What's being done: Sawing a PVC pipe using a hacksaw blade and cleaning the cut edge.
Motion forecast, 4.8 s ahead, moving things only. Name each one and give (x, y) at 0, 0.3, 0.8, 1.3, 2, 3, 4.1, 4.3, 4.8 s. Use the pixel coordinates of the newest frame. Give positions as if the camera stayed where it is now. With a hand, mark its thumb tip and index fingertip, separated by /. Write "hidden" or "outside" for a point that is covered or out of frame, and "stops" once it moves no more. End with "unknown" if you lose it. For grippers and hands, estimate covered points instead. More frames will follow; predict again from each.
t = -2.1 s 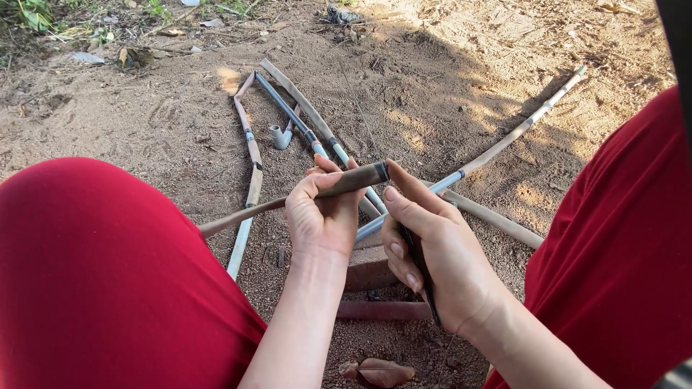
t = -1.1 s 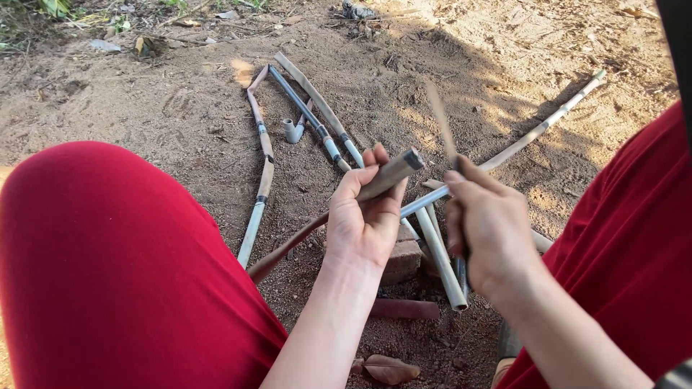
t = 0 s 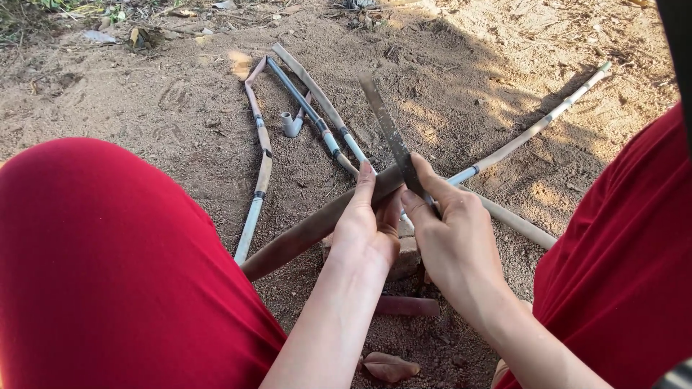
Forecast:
brown flattened hose with pipe end: (320, 224) (324, 223) (318, 204) (315, 219) (309, 211) (298, 207) stops
serrated blade with black handle: (408, 173) (418, 169) (433, 167) (420, 156) (396, 170) (386, 184) (400, 178) (407, 172) (400, 159)
left hand: (362, 168)/(375, 183) (376, 172)/(384, 179) (379, 163)/(397, 170) (347, 159)/(363, 165) (352, 160)/(366, 166) (339, 164)/(359, 170) (357, 166)/(379, 175) (364, 168)/(384, 178) (330, 163)/(350, 165)
right hand: (409, 199)/(415, 156) (422, 184)/(423, 153) (435, 180)/(437, 148) (425, 172)/(412, 137) (395, 188)/(394, 148) (382, 203)/(388, 150) (400, 189)/(392, 163) (411, 183)/(401, 160) (413, 173)/(382, 153)

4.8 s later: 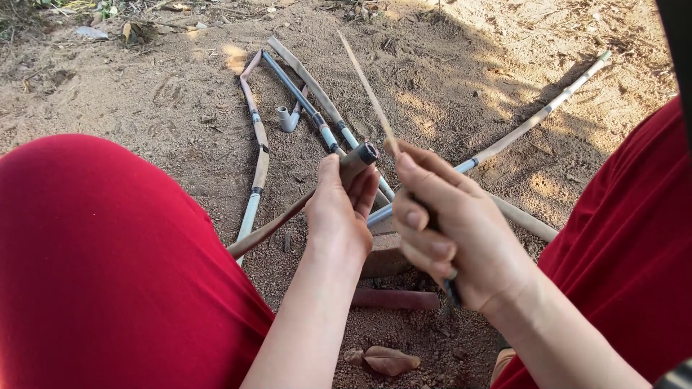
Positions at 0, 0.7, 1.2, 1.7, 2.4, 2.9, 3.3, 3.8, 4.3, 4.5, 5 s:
brown flattened hose with pipe end: (299, 204) (289, 191) (294, 195) (288, 189) (297, 199) (299, 196) (294, 170) (289, 166) (298, 171) stops
serrated blade with black handle: (397, 153) (389, 175) (396, 165) (384, 182) (393, 171) (399, 166) (418, 149) (414, 153) (425, 152) (428, 154) (441, 164)
left hand: (327, 159)/(347, 161) (343, 155)/(359, 163) (336, 155)/(358, 163) (340, 158)/(355, 163) (322, 154)/(352, 157) (340, 152)/(365, 164) (352, 140)/(366, 142) (354, 144)/(359, 138) (372, 150)/(377, 146) stops
right hand: (409, 167)/(378, 147) (390, 186)/(387, 148) (406, 170)/(386, 138) (385, 193)/(384, 150) (406, 165)/(397, 197) (402, 177)/(388, 143) (427, 158)/(407, 125) (419, 164)/(405, 126) (431, 164)/(418, 140) (435, 163)/(419, 142) (454, 154)/(472, 195)

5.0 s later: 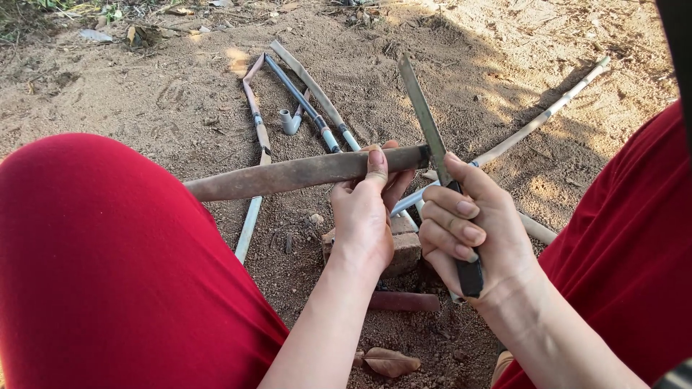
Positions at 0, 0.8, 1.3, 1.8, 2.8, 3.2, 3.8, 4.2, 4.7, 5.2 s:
brown flattened hose with pipe end: (302, 172) (300, 174) (299, 179) (297, 184) (300, 195) (300, 191) stops
serrated blade with black handle: (442, 169) (422, 157) (414, 167) (413, 175) (391, 174) (399, 170) (410, 165) (400, 173) (411, 170) (426, 177)
left hand: (375, 155)/(378, 149) (365, 158)/(367, 152) (364, 161)/(370, 154) (368, 166)/(376, 156) (345, 151)/(361, 155) (350, 156)/(362, 158) (359, 158)/(366, 161) (352, 158)/(362, 164) (366, 161)/(372, 163) (363, 158)/(371, 163)
right hand: (455, 159)/(473, 199) (431, 168)/(409, 140) (420, 179)/(410, 143) (414, 183)/(407, 156) (391, 188)/(394, 141) (406, 180)/(401, 143) (413, 175)/(400, 147) (402, 183)/(402, 147) (415, 182)/(399, 159) (439, 169)/(421, 175)

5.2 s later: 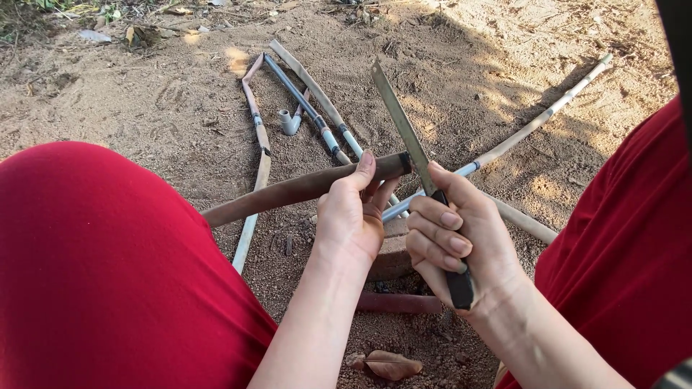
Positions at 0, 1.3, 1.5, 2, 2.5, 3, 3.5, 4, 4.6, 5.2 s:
serrated blade with black handle: (425, 176) (415, 161) (428, 171) (425, 162) (407, 164) (419, 159) (428, 172) (422, 169) (456, 155) (389, 164)
left hand: (362, 157)/(370, 163) (368, 158)/(377, 162) (373, 161)/(382, 165) (363, 160)/(362, 153) (361, 159)/(365, 154) (378, 164)/(379, 161) (367, 167)/(372, 159) (362, 157)/(371, 153) (350, 150)/(364, 143) (343, 150)/(356, 145)
right hand: (438, 168)/(420, 174) (422, 170)/(404, 155) (438, 168)/(419, 180) (432, 159)/(420, 159) (413, 175)/(398, 143) (426, 168)/(411, 155) (445, 159)/(449, 196) (435, 160)/(416, 154) (463, 151)/(449, 148) (394, 179)/(392, 136)

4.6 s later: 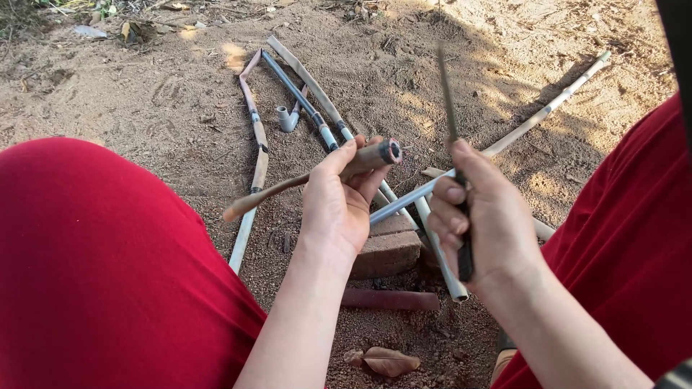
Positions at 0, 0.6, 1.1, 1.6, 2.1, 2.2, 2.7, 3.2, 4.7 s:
brown flattened hose with pipe end: (304, 180) (296, 182) (287, 165) (308, 182) (314, 199) (315, 201) (298, 198) (343, 173) (361, 170)
serrated blade with black handle: (455, 151) (387, 161) (440, 150) (406, 151) (388, 157) (393, 158) (409, 161) (362, 174) (354, 181)
left hand: (349, 147)/(363, 139) (342, 147)/(355, 142) (361, 142)/(363, 143) (341, 137)/(357, 141) (332, 141)/(360, 153) (336, 143)/(366, 154) (317, 150)/(342, 159) (334, 156)/(340, 174) (354, 161)/(359, 173)
right hand: (462, 147)/(449, 145) (393, 175)/(391, 132) (432, 161)/(443, 129) (419, 159)/(389, 126) (395, 174)/(374, 139) (400, 172)/(375, 144) (420, 161)/(390, 143) (374, 187)/(348, 152) (361, 201)/(354, 158)

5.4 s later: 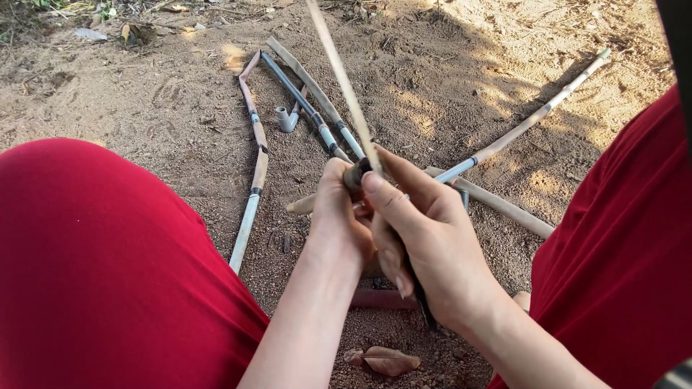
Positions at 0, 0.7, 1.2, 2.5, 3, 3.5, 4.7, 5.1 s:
brown flattened hose with pipe end: (309, 203) (313, 197) (302, 165) (314, 170) (323, 167) (315, 164) (247, 163) (246, 144)
serrated blade with black handle: (374, 161) (386, 156) (427, 139) (390, 146) (399, 144) (394, 146) (424, 264) (428, 276)
left hand: (349, 166)/(348, 179) (336, 156)/(358, 165) (357, 131)/(370, 146) (347, 128)/(356, 117) (356, 129)/(362, 119) (347, 128)/(356, 116) (269, 140)/(284, 157) (287, 144)/(287, 154)
right hand: (376, 184)/(360, 148) (389, 175)/(378, 134) (439, 143)/(405, 145) (393, 168)/(385, 113) (404, 164)/(392, 129) (397, 165)/(381, 113) (460, 291)/(417, 300) (471, 319)/(425, 289)

